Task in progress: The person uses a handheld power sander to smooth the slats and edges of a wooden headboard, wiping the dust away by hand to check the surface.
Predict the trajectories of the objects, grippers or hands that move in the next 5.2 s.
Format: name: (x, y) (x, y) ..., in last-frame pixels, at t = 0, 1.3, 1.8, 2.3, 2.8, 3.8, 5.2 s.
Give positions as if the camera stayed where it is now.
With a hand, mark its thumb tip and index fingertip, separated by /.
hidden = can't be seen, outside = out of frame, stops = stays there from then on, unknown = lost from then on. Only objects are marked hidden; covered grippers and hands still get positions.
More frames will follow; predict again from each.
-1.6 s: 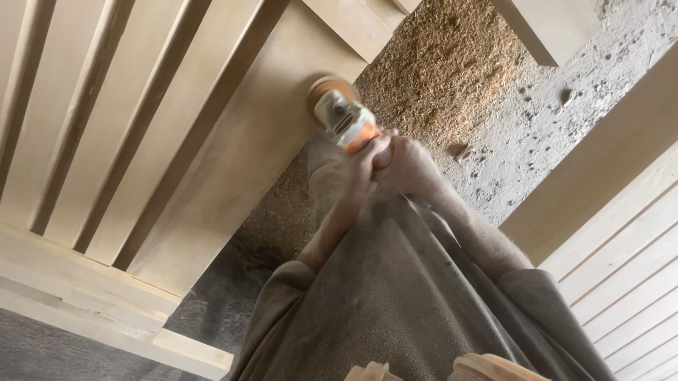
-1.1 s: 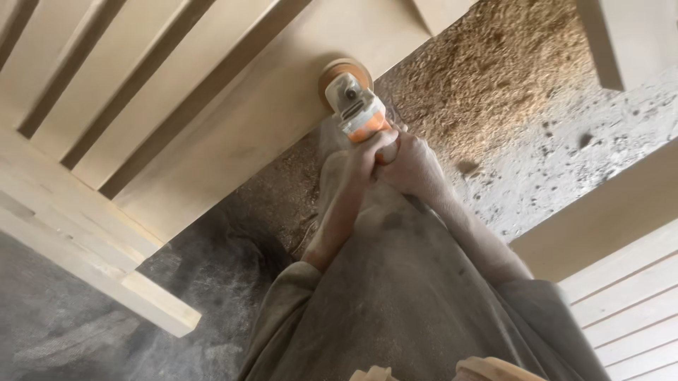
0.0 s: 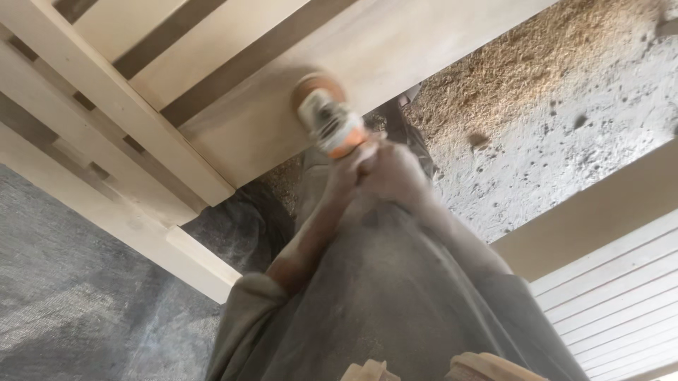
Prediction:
orange and grey power sander: (347, 141) (350, 100) (273, 138) (288, 106) (398, 50) (299, 85) (260, 101)
left hand: (368, 143)/(367, 131) (373, 110)/(368, 98) (293, 142)/(291, 136) (309, 104)/(309, 98) (420, 63)/(417, 52) (322, 88)/(321, 83) (290, 109)/(295, 103)
right hand: (361, 171)/(369, 170) (351, 142)/(358, 137) (285, 170)/(296, 168) (304, 141)/(312, 138) (397, 98)/(404, 99) (312, 122)/(323, 110) (288, 136)/(296, 124)

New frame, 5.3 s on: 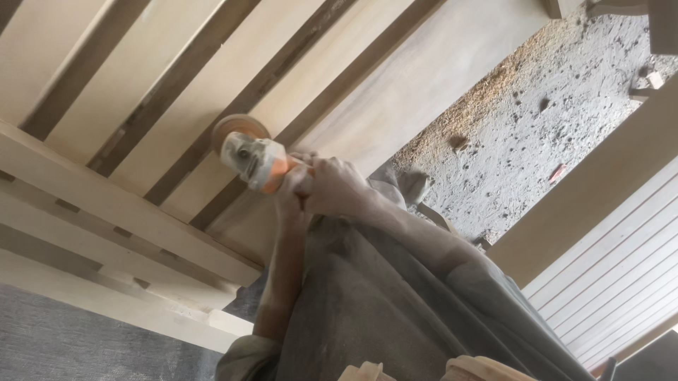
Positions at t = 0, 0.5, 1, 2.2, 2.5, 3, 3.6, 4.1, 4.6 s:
orange and grey power sander: (275, 174) (433, 50) (405, 50) outside outside (384, 67) (365, 80) (330, 135) (287, 188)
left hand: (304, 168)/(304, 159) (434, 69)/(430, 60) (429, 63)/(426, 56) outside outside (412, 69)/(410, 61) (397, 96)/(394, 89) (350, 133)/(340, 121) (310, 183)/(304, 175)
right hand: (313, 196)/(314, 183) (440, 94)/(441, 99) (419, 92)/(419, 101) (487, 39)/(494, 41) (476, 30)/(482, 32) (409, 101)/(411, 104) (389, 114)/(393, 119) (347, 169)/(357, 160) (305, 224)/(311, 201)

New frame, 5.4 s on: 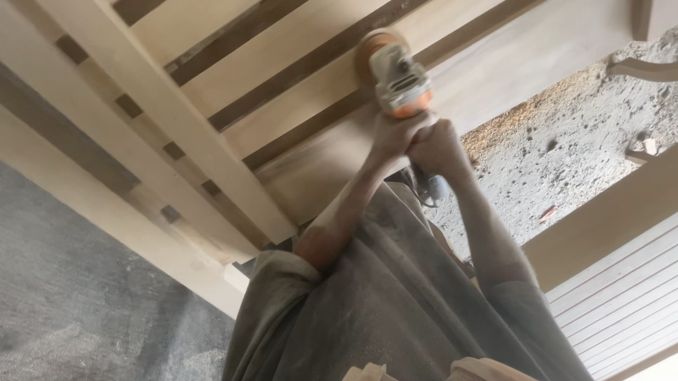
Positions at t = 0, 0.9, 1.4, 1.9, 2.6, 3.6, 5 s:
orange and grey power sander: (410, 104) outside outside outside outside outside (367, 66)
left hand: (432, 114)/(428, 108) (504, 64)/(517, 24) (401, 102)/(408, 68) (310, 115)/(294, 87) (320, 70)/(285, 40) (335, 86)/(301, 54) (426, 89)/(424, 76)
right hand: (410, 143)/(414, 146) (645, 201)/outside (655, 131)/outside outside outside outside (350, 91)/(368, 77)

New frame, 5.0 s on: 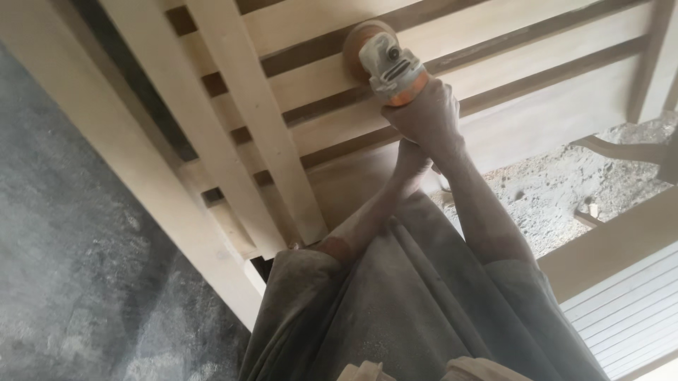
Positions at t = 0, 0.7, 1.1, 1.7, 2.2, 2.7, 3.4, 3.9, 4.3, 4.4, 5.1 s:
orange and grey power sander: (407, 91) (340, 107) (398, 92) (384, 74) (290, 25) (287, 36) (308, 19) (302, 21) (290, 30) (302, 22) outside
left hand: (458, 132)/(445, 120) (391, 134)/(388, 126) (450, 127)/(442, 119) (421, 143)/(410, 123) (354, 95)/(344, 81) (354, 97)/(345, 85) (363, 79)/(357, 69) (357, 80)/(353, 71) (350, 83)/(345, 75) (355, 84)/(352, 75) (401, 70)/(395, 56)
right hand: (387, 109)/(407, 102) (327, 124)/(344, 113) (377, 101)/(394, 96) (354, 90)/(368, 76) (270, 47)/(286, 40) (269, 59)/(279, 47) (282, 42)/(290, 27) (280, 45)/(286, 31) (275, 51)/(283, 33) (280, 48)/(288, 31) (329, 23)/(338, 6)

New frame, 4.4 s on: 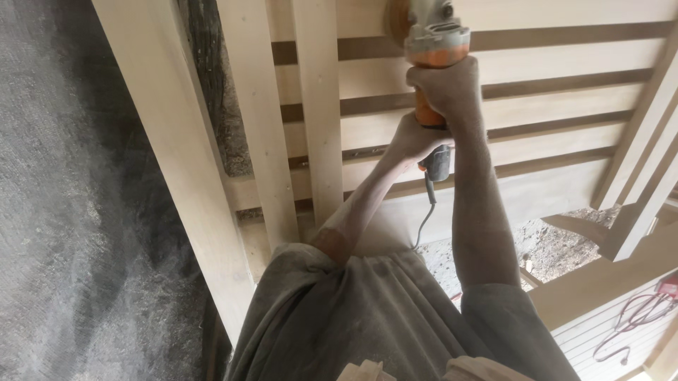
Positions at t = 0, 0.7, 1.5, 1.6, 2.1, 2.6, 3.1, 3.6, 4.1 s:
orange and grey power sander: (435, 68) (487, 70) (466, 66) (485, 63) (567, 68) (594, 55) (488, 16) (407, 1) outside
left hand: (456, 139)/(447, 127) (496, 143)/(487, 127) (496, 130)/(485, 120) (512, 133)/(500, 123) (575, 140)/(561, 131) (581, 133)/(569, 123) (503, 99)/(493, 92) (435, 80)/(427, 75) (422, 66)/(414, 63)
right hand: (410, 81)/(419, 69) (459, 80)/(469, 69) (444, 73)/(456, 65) (462, 74)/(474, 63) (545, 76)/(554, 61) (565, 64)/(573, 54) (460, 29)/(469, 18) (382, 14)/(392, 3) (369, 1)/outside

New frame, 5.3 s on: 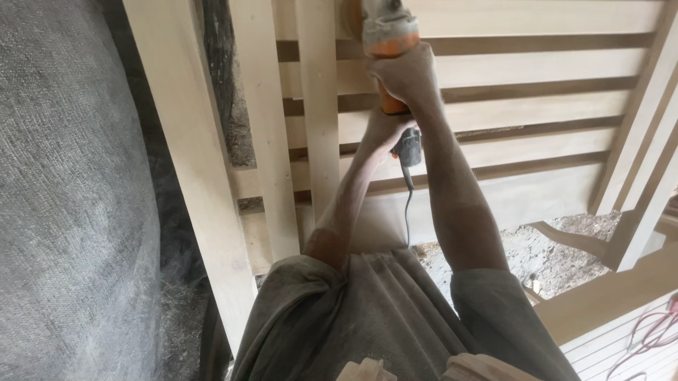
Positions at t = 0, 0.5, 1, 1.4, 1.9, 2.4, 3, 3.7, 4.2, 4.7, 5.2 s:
orange and grey power sander: (393, 57) (398, 58) (495, 77) (536, 72) (623, 65) outside (677, 96) (596, 149) (538, 183) (541, 185) (565, 166)
left hand: (428, 120)/(418, 113) (426, 117)/(419, 111) (494, 131)/(476, 115) (385, 0)/outside (496, 7)/outside (551, 15)/outside outside outside outside outside outside
right hand: (383, 77)/(392, 67) (382, 69)/(391, 60) (471, 77)/(482, 66) (514, 77)/(523, 70) (599, 67)/(609, 61) (659, 85)/(670, 82) (653, 93)/(668, 85) (578, 142)/(597, 124) (517, 181)/(527, 162) (522, 184)/(531, 167) (537, 162)/(549, 142)

